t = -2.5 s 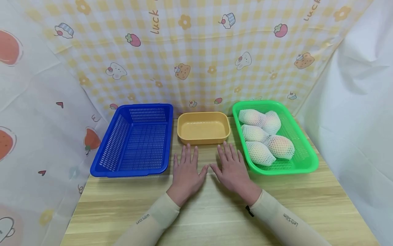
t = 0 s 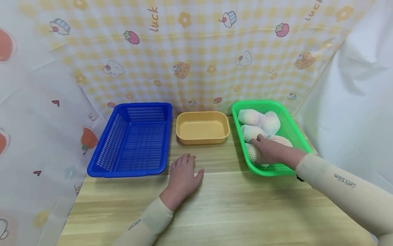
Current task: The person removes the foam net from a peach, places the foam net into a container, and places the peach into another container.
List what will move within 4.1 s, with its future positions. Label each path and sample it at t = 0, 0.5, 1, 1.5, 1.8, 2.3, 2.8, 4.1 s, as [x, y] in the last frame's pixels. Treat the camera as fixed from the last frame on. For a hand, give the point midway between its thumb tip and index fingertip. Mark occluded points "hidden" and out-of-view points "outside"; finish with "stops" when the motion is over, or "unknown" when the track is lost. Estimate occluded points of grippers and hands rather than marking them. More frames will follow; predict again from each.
yellow peach: [257, 152] [256, 152] [257, 153] [258, 149] [257, 145] [245, 150] [230, 162] [212, 179]
white foam net: [256, 152] [256, 152] [256, 153] [258, 149] [257, 145] [245, 150] [230, 162] [212, 179]
right hand: [251, 153] [250, 154] [251, 153] [255, 149] [255, 146] [241, 152] [225, 164] [208, 181]

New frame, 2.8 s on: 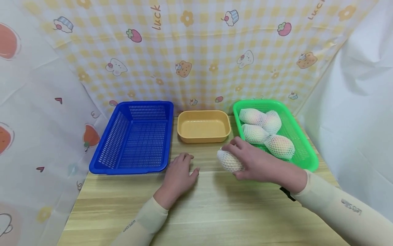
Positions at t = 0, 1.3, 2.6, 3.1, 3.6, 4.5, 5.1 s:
yellow peach: [231, 160] [213, 177] [207, 189] [207, 189] [207, 189] [207, 189] [214, 173]
white foam net: [231, 160] [212, 177] [208, 189] [208, 189] [208, 189] [207, 189] [216, 173]
right hand: [226, 162] [209, 180] [208, 189] [208, 190] [204, 192] [204, 191] [214, 175]

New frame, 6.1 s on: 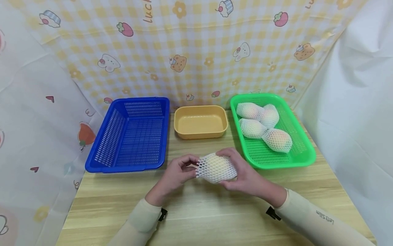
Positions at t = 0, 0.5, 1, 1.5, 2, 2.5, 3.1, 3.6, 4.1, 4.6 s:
yellow peach: [215, 167] [214, 169] [214, 169] [213, 169] [211, 169] [209, 168] [206, 166] [205, 166] [203, 165] [199, 163]
left hand: [197, 169] [200, 168] [202, 167] [206, 168] [208, 167] [207, 166] [204, 164] [204, 164] [201, 163] [198, 161]

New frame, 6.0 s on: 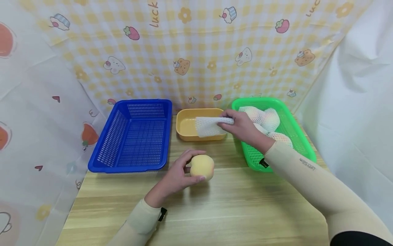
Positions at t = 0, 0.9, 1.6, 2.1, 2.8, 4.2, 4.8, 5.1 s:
white foam net: [212, 126] [205, 111] [200, 116] [200, 123] [203, 127] [208, 126] stops
right hand: [217, 123] [209, 108] [204, 113] [203, 120] [206, 126] [206, 123] [212, 137] [213, 149]

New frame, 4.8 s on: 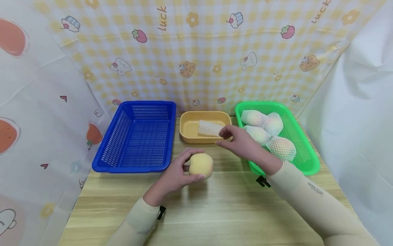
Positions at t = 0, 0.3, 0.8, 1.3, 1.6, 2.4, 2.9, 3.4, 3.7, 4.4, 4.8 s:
yellow peach: [201, 166] [201, 166] [200, 164] [177, 136] [163, 121] [142, 104] [143, 107] [141, 114] [141, 114] [141, 118] [141, 120]
left hand: [202, 164] [202, 164] [202, 163] [180, 137] [165, 120] [144, 101] [145, 105] [141, 110] [141, 110] [141, 114] [140, 118]
right hand: [216, 139] [217, 151] [217, 159] [218, 163] [217, 164] [218, 166] [219, 168] [219, 168] [221, 169] [221, 171] [222, 172]

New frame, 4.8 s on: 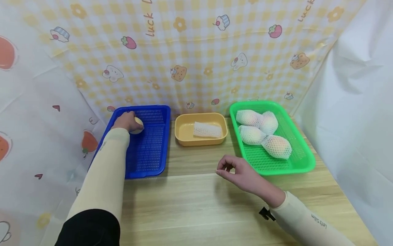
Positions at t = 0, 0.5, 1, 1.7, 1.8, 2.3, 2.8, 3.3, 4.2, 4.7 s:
left hand: [135, 123] [135, 122] [135, 120] [165, 119] [172, 127] [197, 161] [199, 171] [199, 173] [202, 177] [202, 177]
right hand: [215, 173] [215, 174] [216, 175] [216, 175] [216, 174] [214, 173] [213, 173] [222, 168] [267, 135] [270, 139]

